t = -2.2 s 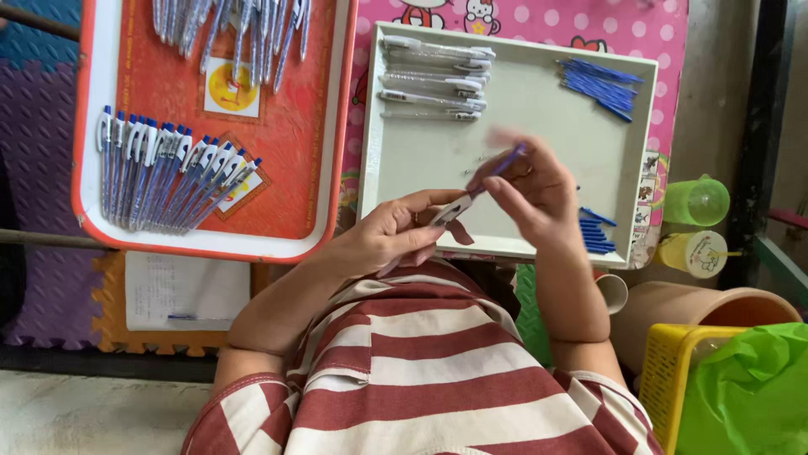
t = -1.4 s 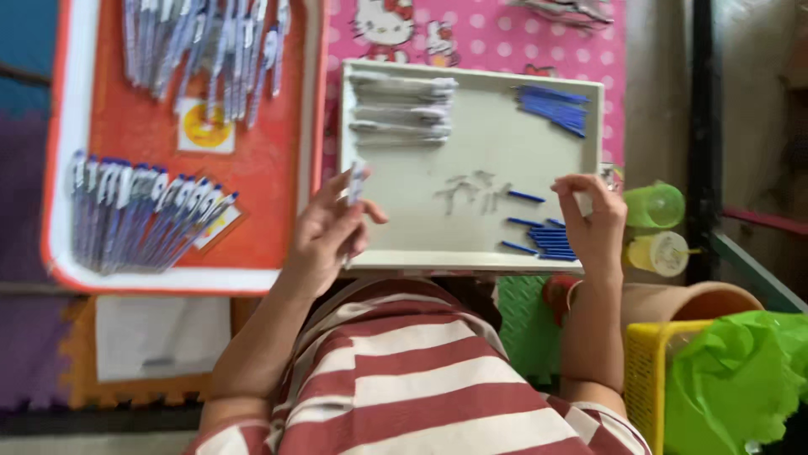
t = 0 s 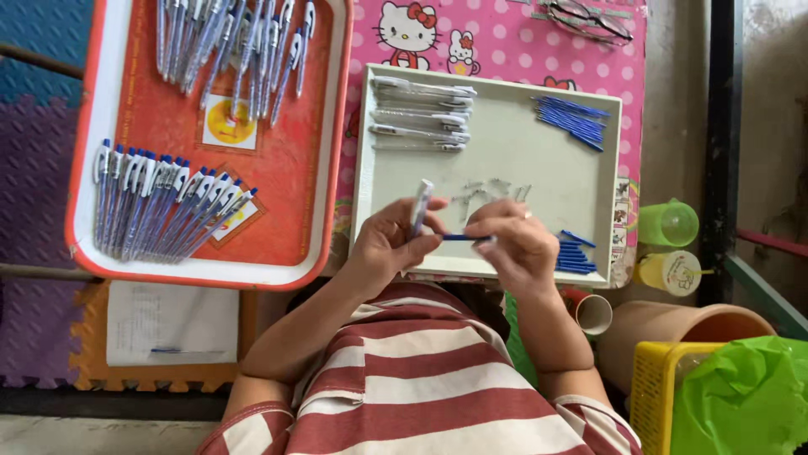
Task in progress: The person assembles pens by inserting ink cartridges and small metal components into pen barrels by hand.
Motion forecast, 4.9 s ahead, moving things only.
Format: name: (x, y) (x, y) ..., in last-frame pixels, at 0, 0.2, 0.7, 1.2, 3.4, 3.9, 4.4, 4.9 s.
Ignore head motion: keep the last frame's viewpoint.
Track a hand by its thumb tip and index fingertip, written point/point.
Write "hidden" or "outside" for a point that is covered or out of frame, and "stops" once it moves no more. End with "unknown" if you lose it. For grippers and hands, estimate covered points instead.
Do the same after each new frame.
clear pen barrel with white clip: (418, 216) (428, 234) (440, 246) (431, 240) hidden (100, 186) stops
short blue pen plunger: (466, 238) (500, 205) (483, 198) (461, 191) hidden hidden hidden hidden
left hand: (439, 240)/(441, 204) (439, 257)/(457, 228) (440, 269)/(464, 244) (439, 258)/(461, 235) (225, 200)/(224, 176) (115, 206)/(116, 175) (357, 141)/(371, 126) (484, 184)/(481, 190)
right hand: (474, 243)/(470, 233) (531, 203)/(515, 191) (490, 192)/(482, 184) (472, 199)/(443, 167) (477, 236)/(495, 198) (491, 233)/(504, 207) (480, 236)/(476, 240) (581, 129)/(584, 118)

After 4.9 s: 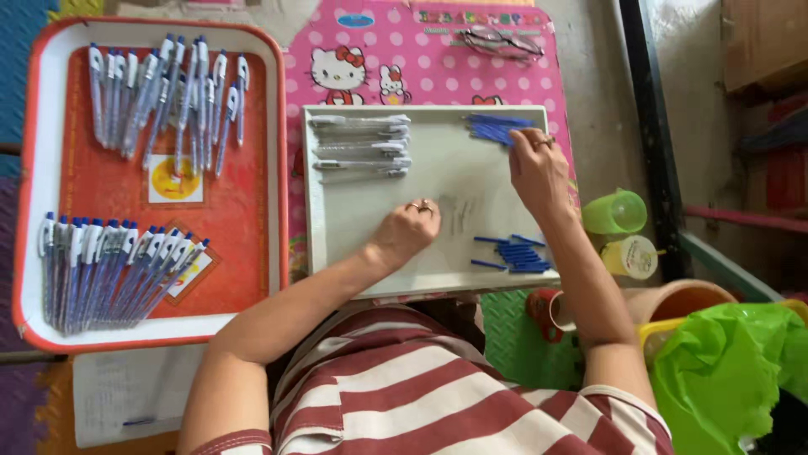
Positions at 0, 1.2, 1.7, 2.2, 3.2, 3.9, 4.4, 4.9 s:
thin blue ink cartridge: hidden (513, 214) (506, 229) (492, 258) (483, 227) (528, 231) (627, 244) (605, 240)
left hand: (433, 211)/(430, 217) (425, 210)/(431, 209) (426, 216)/(431, 211) (404, 216)/(401, 198) (373, 251)/(374, 236) (418, 217)/(413, 216) (469, 154)/(488, 152) (498, 241)/(493, 230)
right hand: (512, 150)/(512, 140) (524, 227)/(514, 205) (506, 233)/(495, 226) (477, 253)/(484, 256) (486, 230)/(482, 221) (533, 237)/(528, 226) (632, 253)/(631, 239) (612, 249)/(611, 233)

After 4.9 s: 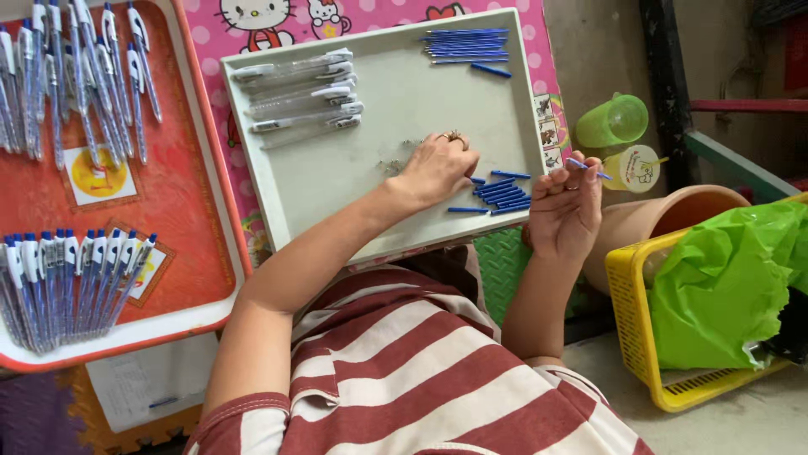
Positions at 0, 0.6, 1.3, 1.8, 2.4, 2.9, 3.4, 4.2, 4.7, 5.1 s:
clear pen barrel with white clip: (312, 134) (324, 133) (267, 151) (295, 218) (306, 237) (314, 252) (307, 254) (277, 249) (307, 245) (328, 242)
thin blue ink cartridge: (588, 169) (553, 168) (378, 216) (431, 183) (395, 204) (359, 192) hidden hidden hidden hidden
short blue pen plunger: (467, 186) (467, 186) (467, 186) (467, 186) (467, 186) (467, 186) (467, 186) (467, 186) (449, 196) (380, 237)
left hand: (472, 186)/(465, 175) (328, 141)/(323, 131) (270, 168)/(263, 139) (304, 227)/(300, 200) (315, 242)/(311, 222) (321, 263)/(313, 242) (314, 261)/(304, 241) (282, 260)/(269, 239) (320, 259)/(302, 230) (352, 248)/(335, 221)
right hand: (596, 179)/(593, 160) (558, 173)/(554, 162) (373, 225)/(367, 220) (417, 191)/(415, 180) (380, 212)/(381, 204) (346, 218)/(373, 137) (391, 201)/(385, 168) (479, 186)/(478, 181) (450, 203)/(447, 196) (372, 252)/(372, 241)

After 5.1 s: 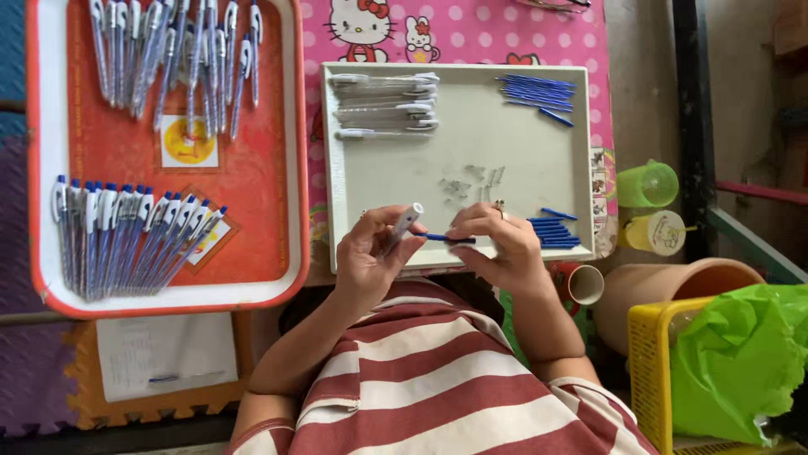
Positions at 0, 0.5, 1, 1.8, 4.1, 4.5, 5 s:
clear pen barrel with white clip: (398, 233) (413, 233) (419, 227) (407, 208) hidden hidden hidden
short blue pen plunger: (444, 238) (473, 191) (453, 190) (433, 175) hidden hidden hidden
left hand: (424, 241)/(414, 213) (419, 247)/(424, 216) (422, 247)/(429, 215) (417, 217)/(413, 185) (196, 224)/(178, 198) (370, 244)/(398, 221) (447, 194)/(463, 188)
right hand: (446, 247)/(450, 236) (498, 188)/(482, 181) (448, 192)/(438, 192) (390, 213)/(394, 158) (733, 108)/(718, 77) (547, 216)/(546, 182) (533, 222)/(523, 210)

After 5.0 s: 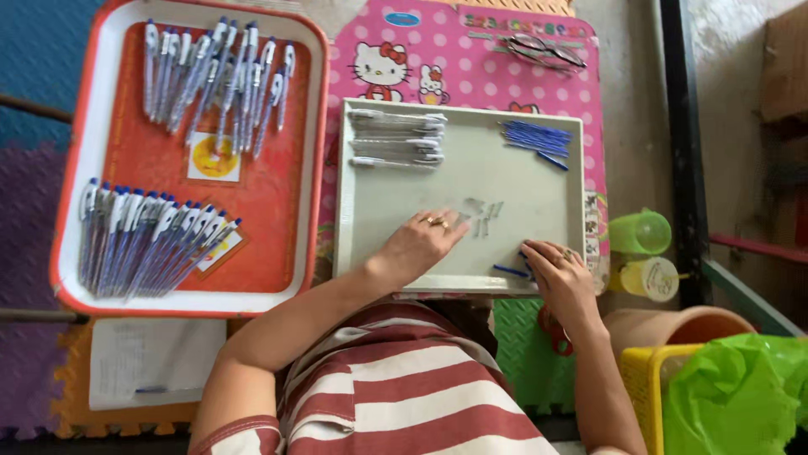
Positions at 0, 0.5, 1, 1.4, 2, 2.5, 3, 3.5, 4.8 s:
clear pen barrel with white clip: (394, 163) (394, 163) (394, 163) (394, 163) (394, 163) (394, 163) (394, 163) (394, 163) (387, 195)
thin blue ink cartridge: hidden hidden hidden hidden (555, 251) (509, 257) (459, 238) (561, 236) (523, 248)
small metal spring: hidden hidden hidden (434, 209) (432, 255) (440, 260) hidden hidden hidden
left hand: (450, 228)/(465, 224) (459, 223)/(457, 231) (463, 224)/(465, 225) (436, 212)/(434, 187) (433, 264)/(429, 242) (440, 266)/(436, 245) (444, 257)/(442, 223) (443, 265)/(440, 260) (374, 197)/(375, 174)
right hand: (529, 262)/(520, 249) (539, 242)/(533, 235) (537, 148)/(534, 150) (544, 147)/(540, 149) (536, 261)/(543, 244) (499, 259)/(516, 252) (473, 236)/(462, 227) (575, 245)/(572, 231) (544, 255)/(535, 248)

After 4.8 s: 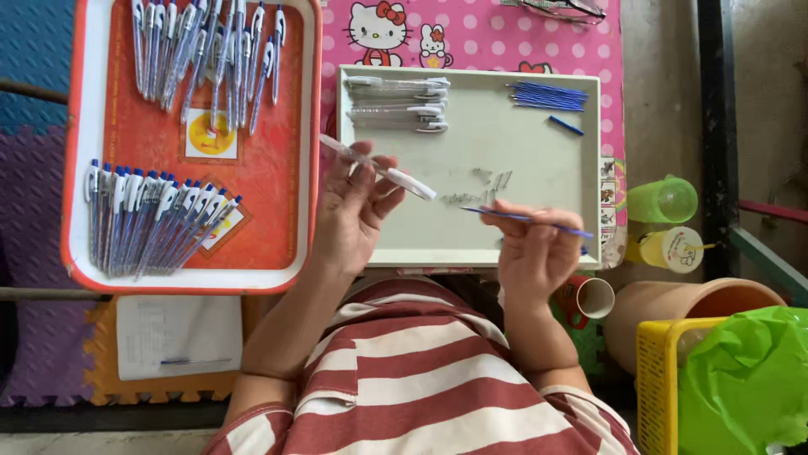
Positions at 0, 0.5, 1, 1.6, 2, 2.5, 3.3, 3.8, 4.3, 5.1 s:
clear pen barrel with white clip: (379, 168) (391, 188) (438, 228) (434, 209) (382, 177) (400, 177) (389, 194) (378, 191) (394, 208) (405, 221)
thin blue ink cartridge: (528, 220) (512, 218) (528, 185) (433, 211) (380, 193) (395, 187) (383, 205) (372, 203) hidden hidden
short blue pen plunger: (519, 242) (519, 242) (519, 242) (517, 243) (516, 243) (519, 231) (434, 215) (424, 217) (396, 165) (387, 185)
left hand: (367, 170)/(368, 146) (379, 191)/(379, 170) (380, 212)/(408, 187) (427, 223)/(452, 215) (374, 192)/(405, 176) (391, 202)/(413, 190) (415, 219)/(412, 200) (405, 213)/(404, 201) (391, 230)/(416, 212) (403, 247)/(426, 237)
right hand: (550, 227)/(541, 220) (518, 222)/(514, 215) (527, 191)/(515, 182) (473, 190)/(458, 140) (516, 244)/(518, 229) (511, 230)/(508, 222) (440, 220)/(419, 217) (447, 224)/(440, 206) (444, 144)/(413, 126) (421, 166)/(383, 167)

